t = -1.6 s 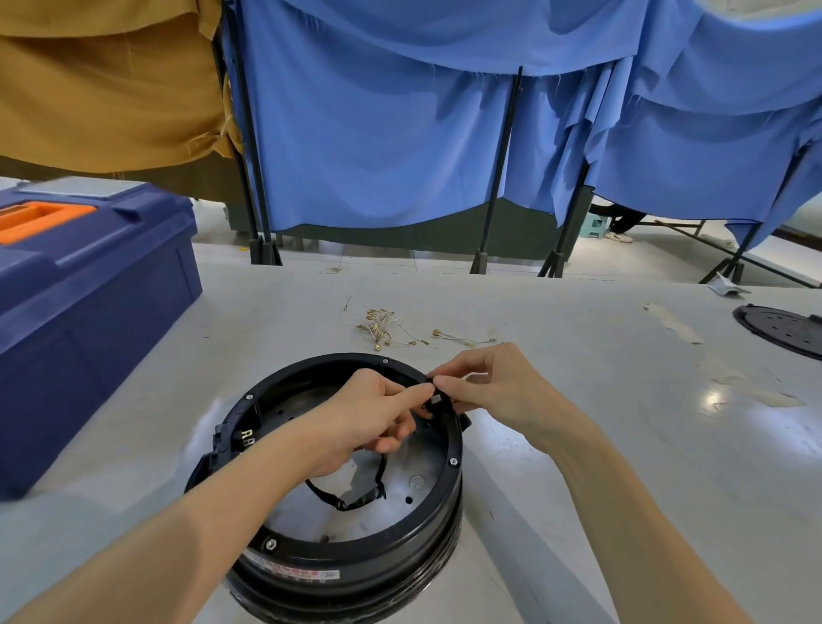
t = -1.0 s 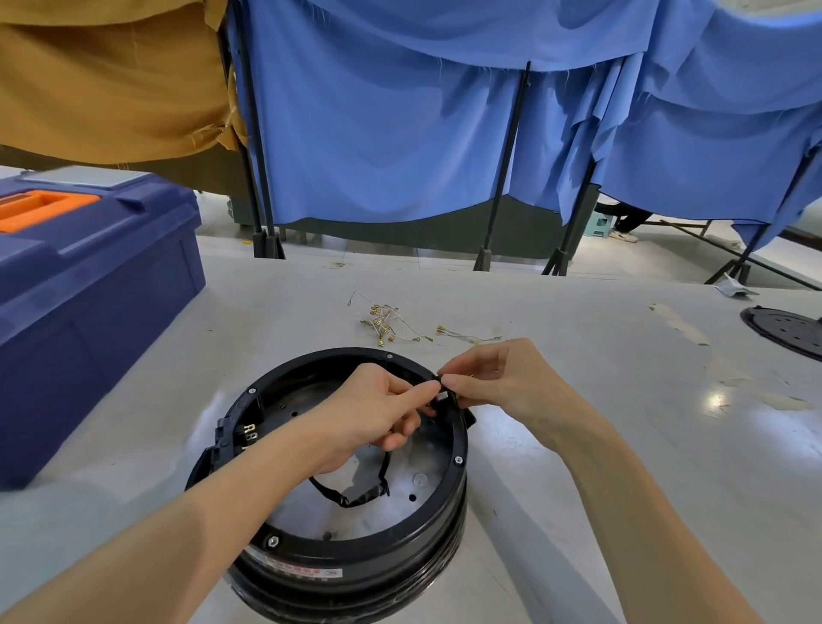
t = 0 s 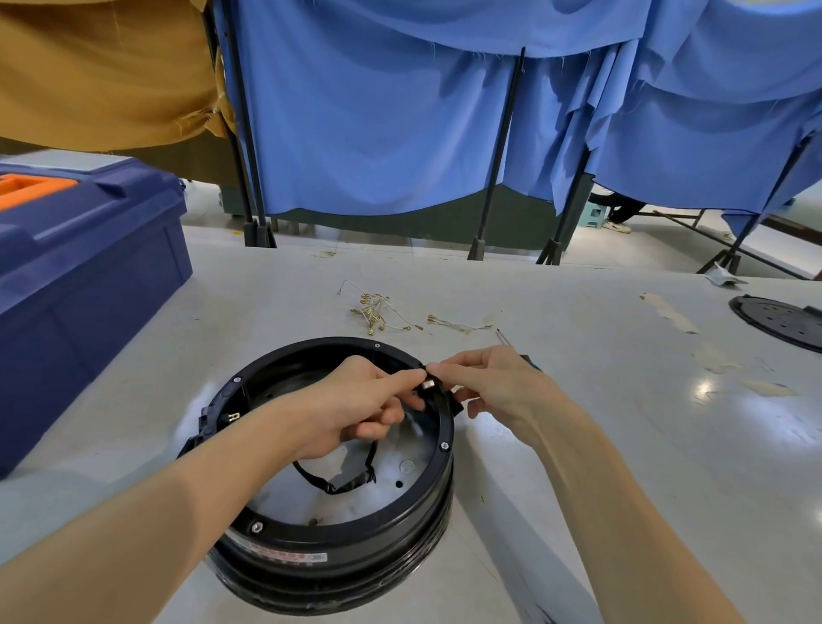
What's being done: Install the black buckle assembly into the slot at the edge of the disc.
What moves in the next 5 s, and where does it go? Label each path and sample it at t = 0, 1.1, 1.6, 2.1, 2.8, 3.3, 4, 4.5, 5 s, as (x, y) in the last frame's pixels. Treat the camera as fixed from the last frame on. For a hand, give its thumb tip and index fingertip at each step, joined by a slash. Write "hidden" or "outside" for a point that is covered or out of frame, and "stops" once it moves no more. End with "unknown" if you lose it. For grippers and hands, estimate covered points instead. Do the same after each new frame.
black buckle assembly: (430, 381) (428, 380) (426, 371) (425, 363) (427, 367) (431, 379) (433, 382) stops
left hand: (423, 373)/(415, 413) (430, 368)/(421, 398) (424, 354)/(417, 388) (422, 352)/(416, 379) (427, 351)/(412, 394) (435, 363)/(416, 404) (431, 363)/(414, 409) (431, 368)/(412, 408) (431, 369)/(424, 407)
right hand: (425, 367)/(427, 381) (426, 360)/(420, 384) (423, 350)/(417, 378) (423, 347)/(419, 361) (432, 346)/(426, 380) (426, 360)/(426, 386) stops

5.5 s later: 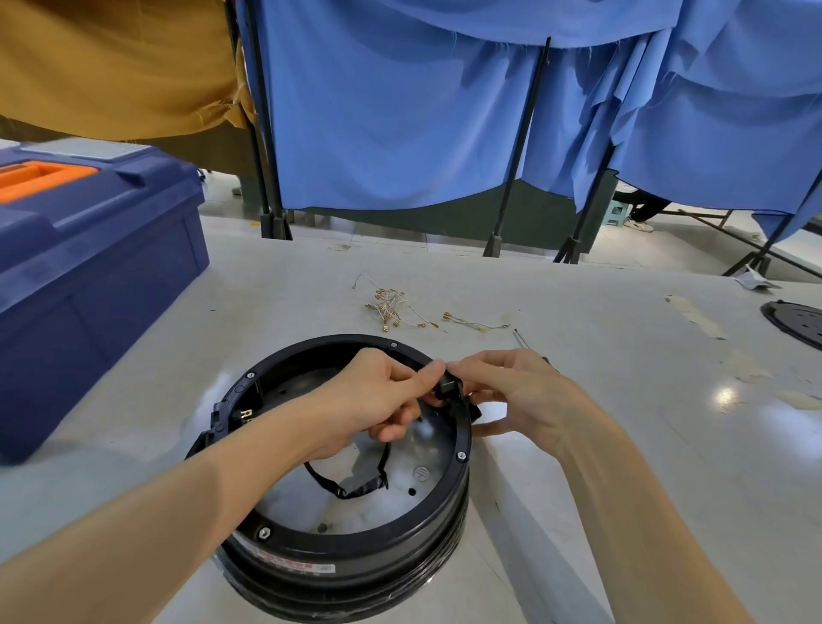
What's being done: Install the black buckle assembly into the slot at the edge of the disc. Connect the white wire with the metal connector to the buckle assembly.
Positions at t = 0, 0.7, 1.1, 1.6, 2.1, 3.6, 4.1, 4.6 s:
black buckle assembly: (448, 386) (442, 383) (445, 383) (445, 388) (442, 384) (478, 403) stops
round black disc housing: (339, 462) (339, 462) (339, 462) (339, 462) (339, 462) (361, 465) (374, 454) (371, 454)
left hand: (449, 363)/(424, 408) (454, 402)/(431, 385) (454, 397)/(431, 381) (446, 388)/(428, 384) (442, 403)/(444, 365) (357, 344)/(377, 322) (374, 332)/(394, 321) (373, 330)/(395, 320)
right hand: (443, 371)/(446, 381) (440, 376)/(447, 384) (448, 381)/(446, 387) (447, 392)/(452, 390) (447, 366)/(444, 364) (462, 382)/(458, 393) (486, 328)/(479, 319) (490, 332)/(481, 332)

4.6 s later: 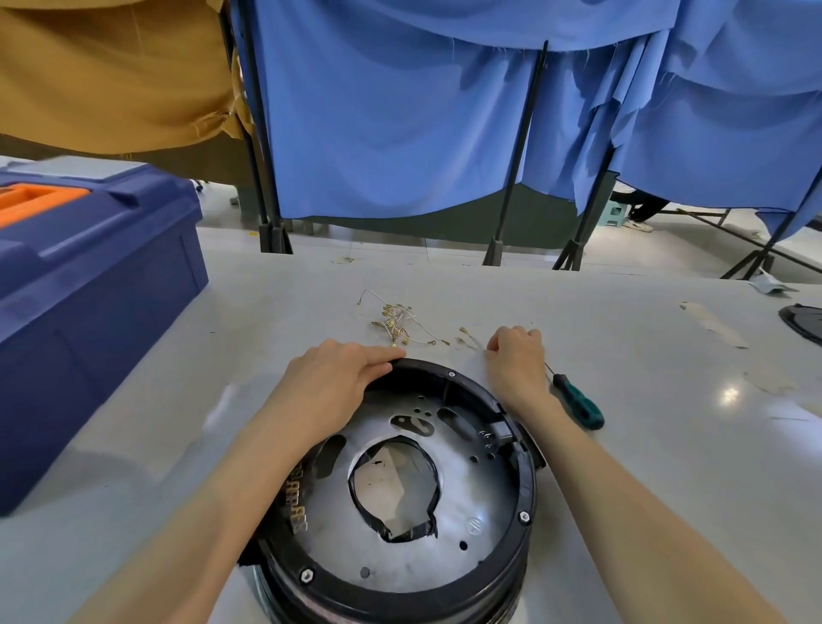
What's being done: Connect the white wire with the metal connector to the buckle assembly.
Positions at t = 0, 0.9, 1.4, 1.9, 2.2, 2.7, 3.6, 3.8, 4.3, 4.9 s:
short white wire with metal connectors: (483, 346) (453, 361) (469, 352) (470, 362) (468, 373) (463, 415) (490, 444) (491, 444) (498, 445) (433, 451)
left hand: (385, 355)/(407, 342) (448, 320)/(462, 314) (453, 352)/(471, 343) (448, 356)/(454, 356) (450, 365)/(458, 355) (453, 407)/(457, 412) (476, 434)/(477, 439) (475, 435)/(477, 442) (479, 433)/(475, 438) (420, 375)/(433, 355)
right hand: (505, 348)/(494, 348) (449, 358)/(447, 358) (470, 342)/(469, 353) (471, 355)/(461, 384) (469, 368)/(461, 380) (485, 340)/(467, 351) (475, 368)/(452, 370) (476, 369)/(451, 372) (476, 372)/(451, 374) (517, 356)/(506, 353)

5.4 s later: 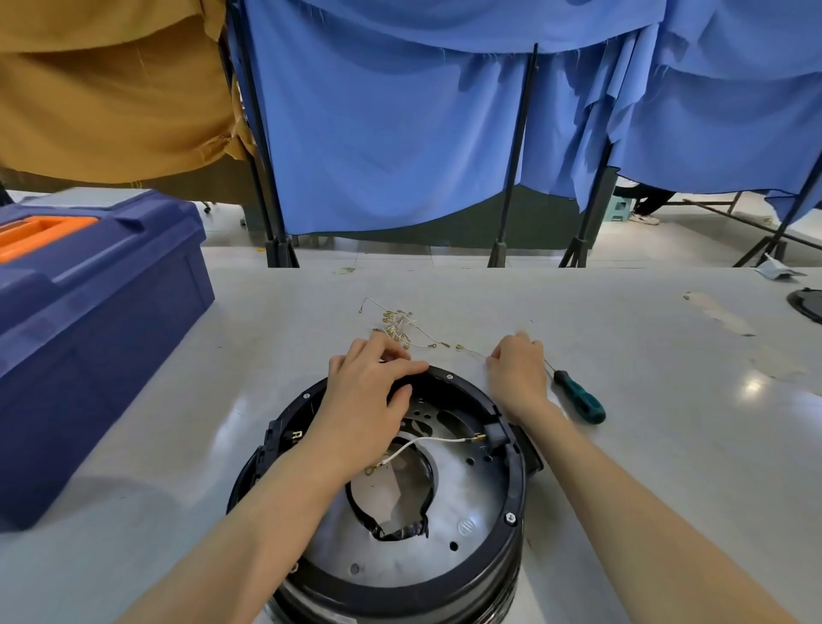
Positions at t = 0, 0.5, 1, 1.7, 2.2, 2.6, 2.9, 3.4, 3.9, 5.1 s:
short white wire with metal connectors: (479, 355) (420, 336) (430, 363) (436, 369) (450, 421) (461, 438) (462, 437) (462, 437) (467, 437) (453, 441)
left hand: (411, 378)/(430, 356) (430, 336)/(434, 325) (412, 358)/(427, 366) (429, 370)/(434, 369) (451, 416)/(449, 424) (460, 432)/(462, 436) (461, 432)/(460, 436) (461, 432)/(460, 434) (459, 432)/(460, 441) (453, 459)/(458, 426)
right hand: (502, 355)/(498, 367) (423, 352)/(423, 360) (438, 342)/(436, 342) (442, 367)/(439, 365) (461, 347)/(442, 352) (456, 359)/(438, 375) (455, 359)/(437, 376) (456, 361)/(436, 377) (458, 366)/(438, 380) (437, 380)/(438, 377)

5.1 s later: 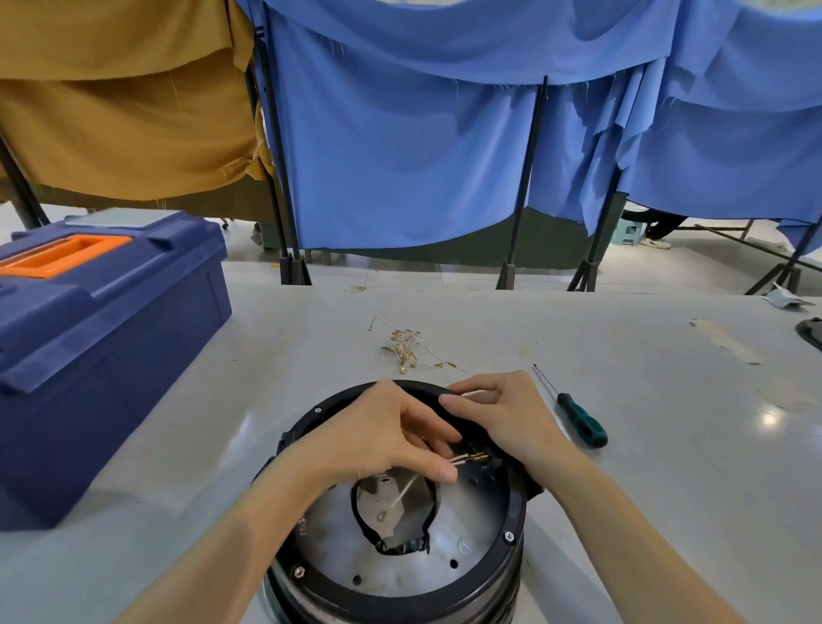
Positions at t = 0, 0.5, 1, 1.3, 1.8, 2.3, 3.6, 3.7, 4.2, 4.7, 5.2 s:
short white wire with metal connectors: (456, 458) (441, 468) stops
long white wire with multiple connectors: (411, 345) (411, 345) (418, 345) (433, 342) (429, 357) (433, 355) (415, 320) (414, 310) (404, 367) (405, 413) (366, 439)
left hand: (455, 475)/(461, 444) (387, 385)/(396, 381) (390, 382)/(396, 377) (390, 382)/(396, 378) (400, 348)/(396, 369) (410, 346)/(411, 343) (342, 332)/(354, 307) (353, 328)/(355, 298) (360, 393)/(366, 344) (475, 378)/(462, 365) (434, 361)/(433, 365)
right hand: (442, 398)/(443, 396) (450, 367)/(457, 395) (446, 347)/(436, 352) (483, 332)/(460, 331) (485, 347)/(461, 355) (472, 363)/(451, 369) (528, 352)/(505, 361) (515, 349)/(501, 355) (535, 340)/(521, 328) (481, 354)/(474, 345) (490, 354)/(479, 367)

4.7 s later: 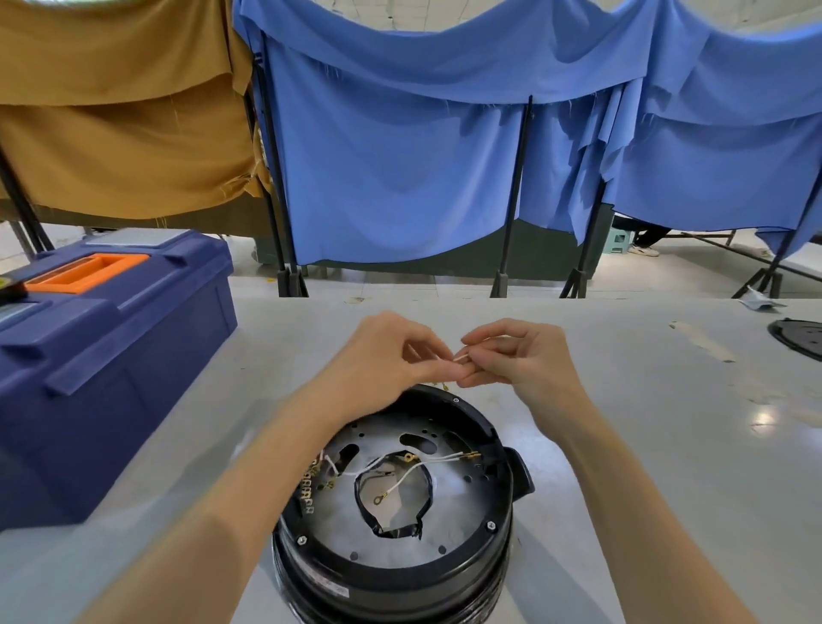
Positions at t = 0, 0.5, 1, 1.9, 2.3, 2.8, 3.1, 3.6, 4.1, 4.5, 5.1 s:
long white wire with multiple connectors: (405, 405) (370, 431) (359, 438) (337, 394) (325, 403) (308, 438) (314, 440) (313, 443) (314, 445) (308, 470) (309, 463)
left hand: (466, 373)/(455, 363) (430, 361)/(429, 364) (448, 353)/(451, 357) (461, 369)/(458, 374) (460, 402)/(459, 407) (464, 452)/(461, 455) (472, 450)/(465, 454) (468, 453)/(461, 457) (468, 449)/(462, 451) (474, 451)/(466, 444) (438, 492)/(446, 491)
right hand: (472, 354)/(465, 346) (480, 353)/(470, 366) (478, 348)/(467, 367) (474, 379)/(465, 384) (475, 360)/(463, 383) (456, 399)/(442, 396) stops

